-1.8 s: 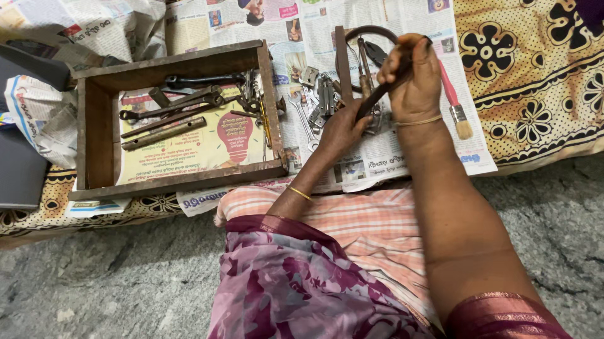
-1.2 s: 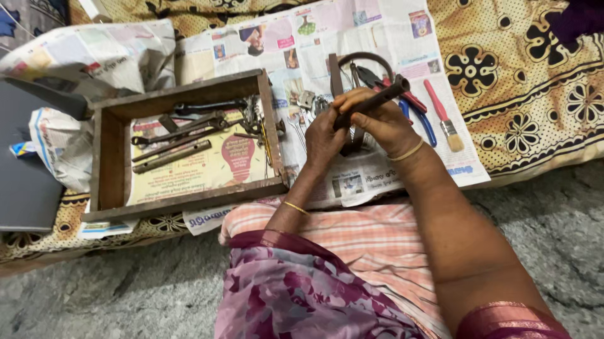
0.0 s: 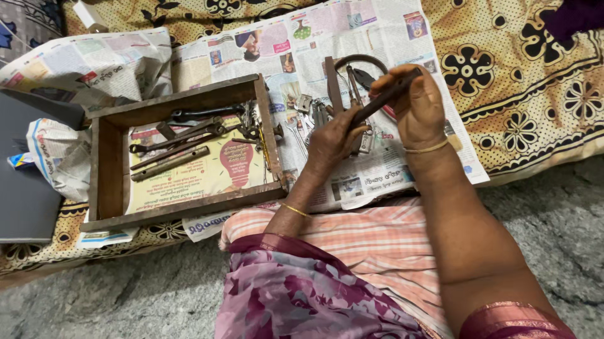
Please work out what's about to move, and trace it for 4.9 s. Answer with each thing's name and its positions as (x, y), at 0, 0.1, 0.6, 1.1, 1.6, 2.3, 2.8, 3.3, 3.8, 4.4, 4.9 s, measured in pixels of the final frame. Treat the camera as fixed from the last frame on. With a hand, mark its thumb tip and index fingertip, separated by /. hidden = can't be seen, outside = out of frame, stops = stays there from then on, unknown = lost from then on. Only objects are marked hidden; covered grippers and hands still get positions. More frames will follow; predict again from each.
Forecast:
dark tubular socket wrench: (383, 98) (379, 95) (382, 103) (353, 101) (394, 104) (390, 97) (372, 96) (374, 84) (368, 92) (357, 92) (396, 98)
left hand: (367, 129)/(357, 102) (368, 131)/(357, 107) (370, 132)/(379, 127) (339, 113)/(360, 129) (375, 133)/(377, 136) (372, 136)/(370, 129) (352, 124)/(370, 136) (367, 132)/(374, 131) (367, 134)/(366, 128) (336, 118)/(359, 127) (375, 142)/(374, 151)
right hand: (418, 79)/(396, 72) (394, 84)/(379, 74) (418, 66)/(395, 65) (355, 107)/(345, 99) (422, 62)/(408, 69) (396, 82)/(381, 95) (382, 80)/(365, 82) (366, 87)/(366, 83) (373, 84)/(366, 75) (360, 95)/(349, 81) (408, 66)/(396, 64)

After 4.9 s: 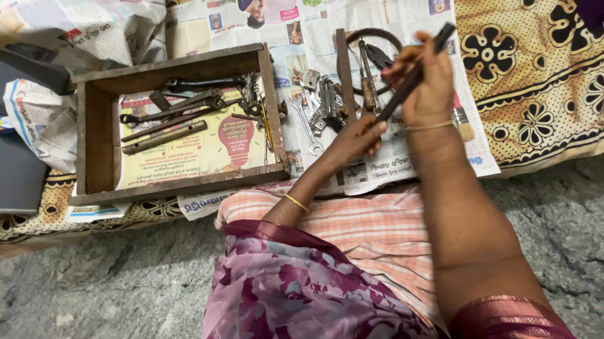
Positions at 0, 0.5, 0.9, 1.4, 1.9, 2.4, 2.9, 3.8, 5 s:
dark tubular socket wrench: (413, 77) (361, 66) (280, 65) (171, 87) (167, 79) stops
wooden-handled pronged tool: (366, 78) (366, 78) (366, 78) (366, 78) (366, 78) (363, 80) (357, 90) (387, 81) (381, 86)
left hand: (384, 125)/(381, 133) (345, 95)/(365, 108) (279, 71)/(293, 59) (185, 79)/(147, 86) (347, 97)/(350, 79) (350, 98)/(353, 84) (345, 88)/(347, 80) (373, 110)/(370, 96) (364, 104)/(369, 100)
right hand: (432, 40)/(417, 37) (358, 84)/(351, 69) (353, 86)/(343, 76) (404, 49)/(394, 48) (367, 81)/(369, 74) (362, 85)/(364, 74) (364, 91)/(358, 76) (409, 50)/(397, 55) (380, 70)/(375, 75)

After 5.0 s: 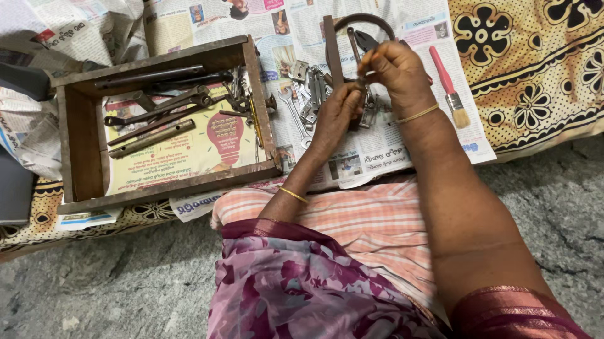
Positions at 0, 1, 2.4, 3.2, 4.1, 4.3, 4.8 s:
wooden-handled pronged tool: (374, 75) (367, 77) (372, 74) (342, 67) (241, 60) (177, 78) (162, 91)
left hand: (357, 93)/(363, 89) (349, 92)/(373, 96) (368, 103)/(357, 96) (339, 82)/(346, 65) (257, 54)/(248, 40) (206, 74)/(170, 69) (293, 76)/(273, 47)
right hand: (372, 57)/(367, 63) (378, 52)/(367, 53) (398, 41)/(376, 37) (380, 46)/(373, 46) (365, 56)/(358, 61) (368, 58)/(362, 61) (363, 86)/(361, 70)

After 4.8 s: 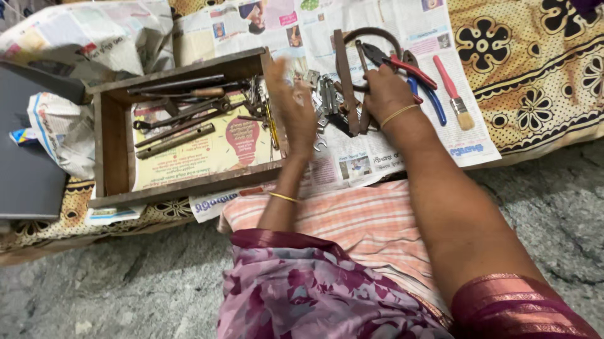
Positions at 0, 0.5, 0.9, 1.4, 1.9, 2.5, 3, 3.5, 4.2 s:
slim ring spanner: (366, 72) (372, 51) (408, 74) (418, 82) (383, 61) (388, 78) (373, 84) (402, 75) (401, 60)
left hand: (305, 84)/(287, 58) (355, 88)/(347, 74) (390, 103)/(399, 105) (397, 111)/(409, 122) (365, 93)/(375, 100) (370, 101)/(381, 117) (362, 96)/(377, 106) (379, 114)/(388, 122) (337, 87)/(352, 79)
right hand: (370, 94)/(367, 80) (381, 72)/(380, 46) (411, 45)/(399, 46) (457, 28)/(431, 26) (375, 70)/(362, 78) (405, 45)/(393, 52) (378, 65)/(371, 70) (414, 51)/(409, 58) (443, 36)/(436, 36)

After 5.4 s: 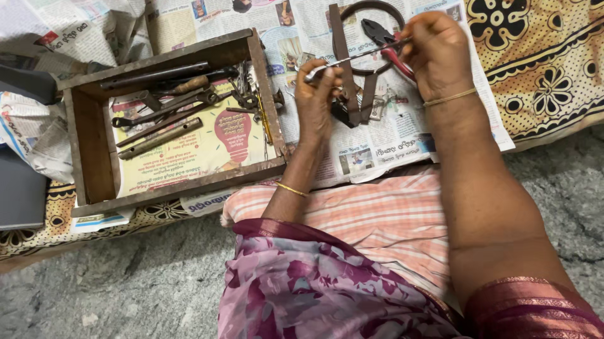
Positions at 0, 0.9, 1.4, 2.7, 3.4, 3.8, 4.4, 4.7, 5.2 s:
slim ring spanner: (363, 55) (338, 64) (374, 66) (387, 43) (251, 51) (165, 94) (170, 116) stops
left hand: (331, 70)/(325, 62) (345, 73)/(354, 83) (365, 87)/(375, 94) (334, 71)/(334, 54) (255, 59)/(247, 44) (175, 86)/(163, 91) (354, 89)/(360, 72) (370, 112)/(380, 105) (337, 96)/(341, 87)
right hand: (415, 21)/(413, 21) (355, 78)/(347, 66) (399, 29)/(384, 39) (449, 13)/(442, 11) (388, 33)/(378, 17) (380, 45)/(376, 29) (445, 26)/(443, 17) (460, 32)/(464, 20) (354, 86)/(352, 74)

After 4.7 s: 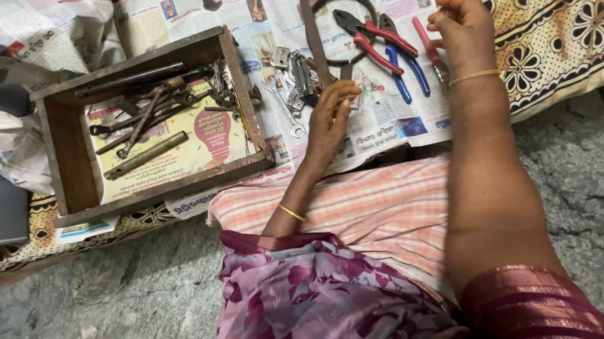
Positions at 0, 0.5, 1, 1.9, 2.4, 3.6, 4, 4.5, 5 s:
long flat rusty file: (317, 49) (317, 49) (319, 53) (331, 47) (342, 50) (353, 58) (351, 66) (345, 55) (377, 63)
left hand: (349, 101)/(359, 94) (318, 87)/(322, 78) (317, 91)/(322, 81) (325, 81)/(335, 80) (317, 78)/(350, 94) (348, 89)/(366, 92) (340, 93)/(368, 108) (337, 87)/(357, 100) (348, 102)/(372, 122)
right hand: (436, 14)/(439, 1) (333, 75)/(330, 64) (321, 72)/(328, 46) (334, 50)/(330, 33) (343, 46)/(336, 35) (353, 36)/(349, 24) (358, 43)/(347, 34) (348, 41)/(342, 33) outside/(401, 7)

